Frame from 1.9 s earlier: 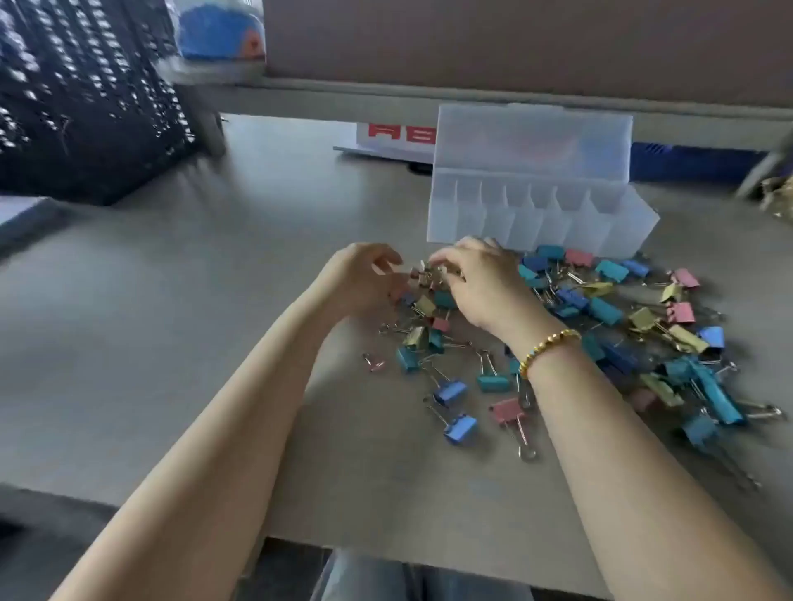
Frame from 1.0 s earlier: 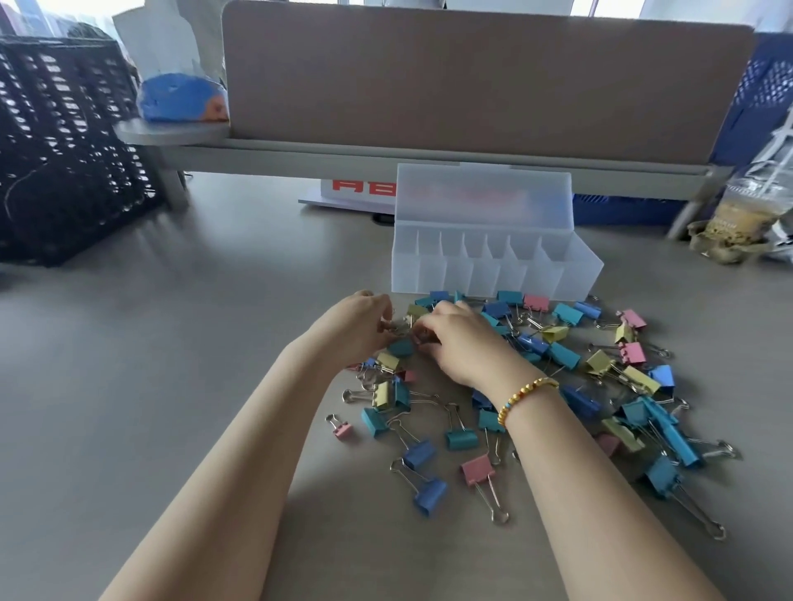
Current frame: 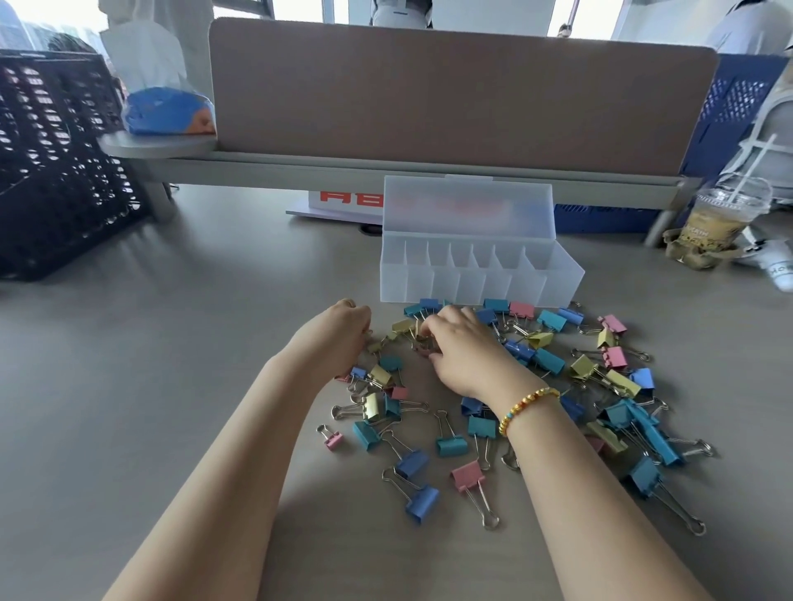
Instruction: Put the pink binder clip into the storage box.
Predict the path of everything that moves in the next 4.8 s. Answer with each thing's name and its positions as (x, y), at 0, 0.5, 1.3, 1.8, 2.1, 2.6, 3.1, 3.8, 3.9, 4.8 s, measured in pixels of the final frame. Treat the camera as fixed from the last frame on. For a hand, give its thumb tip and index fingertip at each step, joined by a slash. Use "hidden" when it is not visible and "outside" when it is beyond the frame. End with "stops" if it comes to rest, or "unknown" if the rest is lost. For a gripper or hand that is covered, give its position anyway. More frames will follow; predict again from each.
left hand: (357, 328)/(356, 331) (344, 305)/(362, 303) (381, 326)/(352, 320) (365, 307)/(357, 319) (355, 311)/(361, 305) (393, 329)/(364, 326) (381, 323)/(367, 305) (352, 325)/(329, 322) (354, 325)/(337, 321) (325, 302)/(327, 303)
right hand: (431, 347)/(421, 326) (419, 348)/(423, 333) (437, 341)/(427, 329) (441, 297)/(433, 297) (444, 305)/(442, 296) (377, 337)/(383, 330) (388, 352)/(406, 334) (388, 347)/(393, 332) (392, 346)/(399, 328) (443, 286)/(434, 292)

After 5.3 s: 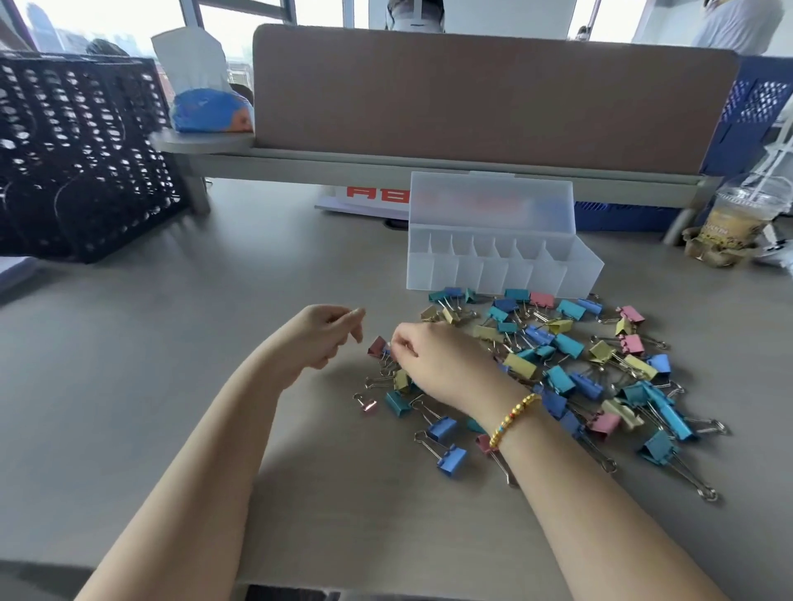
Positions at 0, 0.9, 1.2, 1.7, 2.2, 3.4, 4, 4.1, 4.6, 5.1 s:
small pink binder clip: (368, 405) (369, 375) hidden hidden hidden hidden hidden hidden hidden hidden
left hand: (367, 308)/(362, 338) (381, 376)/(377, 360) (380, 353)/(376, 350) (368, 316)/(362, 331) (442, 304)/(462, 316) (469, 341)/(460, 337) (481, 351)/(474, 340) (475, 350)/(462, 338) (436, 313)/(447, 312) (456, 309)/(469, 326)
right hand: (392, 339)/(393, 346) (418, 326)/(393, 317) (420, 326)/(412, 326) (453, 287)/(447, 305) (489, 307)/(474, 319) (508, 351)/(503, 346) (520, 355)/(493, 350) (508, 355)/(492, 345) (495, 348)/(489, 344) (507, 305)/(510, 315)

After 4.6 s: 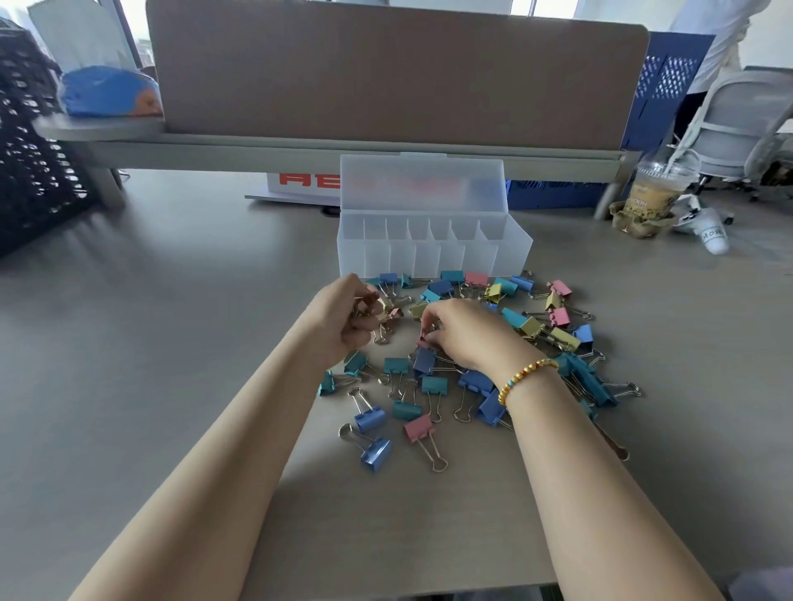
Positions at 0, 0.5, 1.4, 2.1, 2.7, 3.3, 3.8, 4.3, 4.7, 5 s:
left hand: (364, 300)/(372, 298) (385, 294)/(399, 311) (424, 317)/(418, 333) (445, 295)/(437, 313) (413, 313)/(401, 301) (396, 287)/(400, 305) (398, 286)/(402, 302) (389, 272)/(401, 283) (344, 211)/(362, 206) (315, 190)/(327, 185)
right hand: (427, 331)/(422, 327) (435, 286)/(440, 297) (496, 263)/(506, 281) (470, 280)/(455, 299) (457, 323)/(445, 302) (457, 323)/(452, 314) (448, 307)/(451, 300) (469, 269)/(466, 286) (444, 223)/(435, 221) (380, 195)/(372, 194)

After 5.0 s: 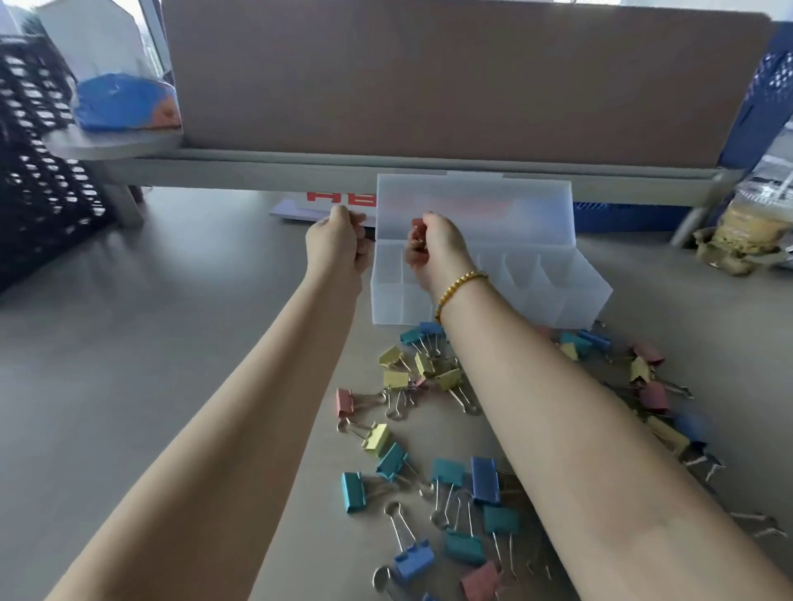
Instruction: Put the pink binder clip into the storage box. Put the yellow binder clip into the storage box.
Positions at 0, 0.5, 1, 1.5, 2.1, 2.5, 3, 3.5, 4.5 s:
medium pink binder clip: (344, 403) (344, 403) (344, 403) (344, 403) (344, 403) (344, 403) (336, 388) (353, 374) hidden
small pink binder clip: (419, 380) (419, 380) (419, 380) (419, 380) (419, 380) (421, 379) (425, 378) (454, 358) hidden
left hand: (346, 223)/(361, 220) (337, 211)/(355, 209) (389, 200)/(408, 216) (393, 222)/(404, 218) (370, 228)/(383, 220) (367, 316)/(381, 313) (350, 398)/(346, 375) (366, 372)/(373, 369) (405, 399)/(393, 382)
right hand: (422, 226)/(414, 228) (395, 219)/(376, 234) (463, 222)/(449, 222) (461, 223)/(450, 220) (467, 230)/(453, 217) (443, 322)/(424, 321) (422, 381)/(419, 362) (446, 359)/(426, 360) (474, 376)/(465, 357)

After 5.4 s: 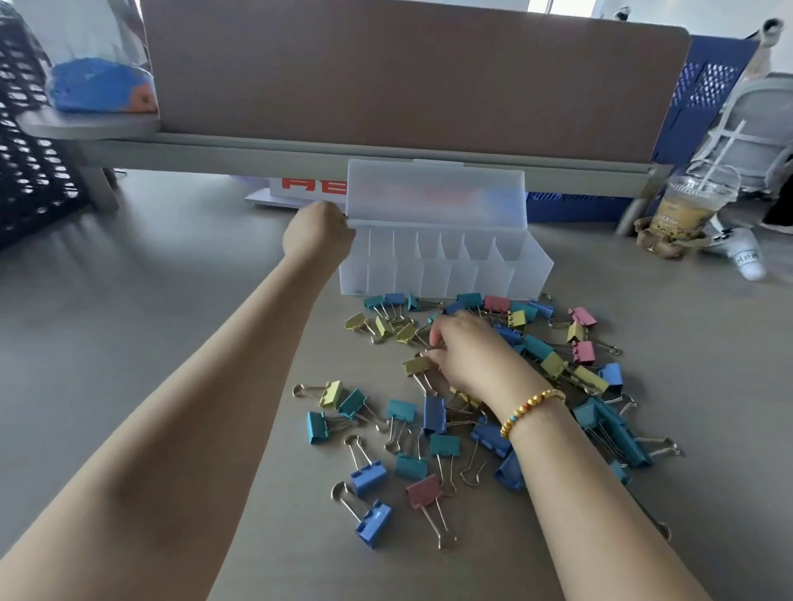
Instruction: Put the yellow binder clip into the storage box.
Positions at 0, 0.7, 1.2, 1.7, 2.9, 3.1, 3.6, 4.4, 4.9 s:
yellow binder clip: (331, 394) (334, 396) (343, 375) (343, 365) hidden hidden hidden hidden hidden
yellow binder clip: (416, 366) (416, 366) (416, 366) (413, 359) (453, 287) (449, 299) hidden hidden hidden
yellow binder clip: (356, 322) (356, 322) (356, 322) (356, 322) (356, 322) (356, 322) (357, 325) (339, 303) (327, 288)
yellow binder clip: (405, 333) (405, 333) (405, 333) (405, 333) (405, 333) (405, 333) (405, 332) (437, 313) (460, 284)
left hand: (344, 225)/(336, 231) (353, 389)/(348, 367) (318, 295)/(338, 320) (348, 372)/(334, 356) (337, 299)/(346, 302) (323, 265)/(335, 310) (383, 338)/(366, 315) (355, 318)/(346, 319) (333, 257)/(315, 278)
right hand: (428, 344)/(431, 330) (426, 359)/(433, 343) (430, 322)/(420, 307) (399, 373)/(419, 353) (452, 275)/(444, 289) (445, 270)/(442, 294) (401, 338)/(411, 314) (429, 286)/(426, 306) (451, 257)/(450, 278)

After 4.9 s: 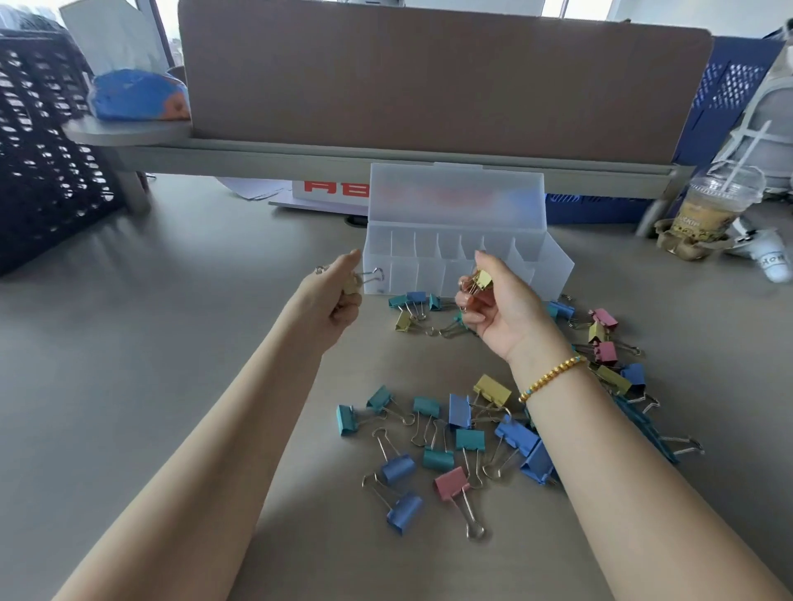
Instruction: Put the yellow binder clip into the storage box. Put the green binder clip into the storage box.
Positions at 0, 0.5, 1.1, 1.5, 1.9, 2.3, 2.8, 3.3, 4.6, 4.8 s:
yellow binder clip: (353, 284) (363, 195) (365, 201) (395, 250) hidden hidden hidden hidden hidden hidden
yellow binder clip: (482, 280) (402, 222) (401, 227) hidden hidden hidden hidden hidden hidden hidden
yellow binder clip: (404, 322) (404, 322) (404, 322) (404, 322) (404, 322) (404, 322) (404, 322) (404, 322) (371, 342) (366, 335)
left hand: (359, 254)/(343, 274) (356, 170)/(352, 194) (360, 170)/(353, 200) (396, 205)/(391, 215) (424, 242)/(407, 237) (415, 220)/(404, 227) (408, 215)/(404, 231) (406, 239)/(391, 240) (390, 340)/(383, 315) (384, 335)/(367, 329)
right hand: (474, 255)/(473, 274) (407, 219)/(401, 215) (396, 229)/(407, 239) (430, 211)/(415, 215) (455, 214)/(438, 204) (455, 213)/(440, 203) (455, 212)/(439, 202) (456, 218)/(440, 208) (433, 307)/(420, 291) (407, 308)/(397, 292)

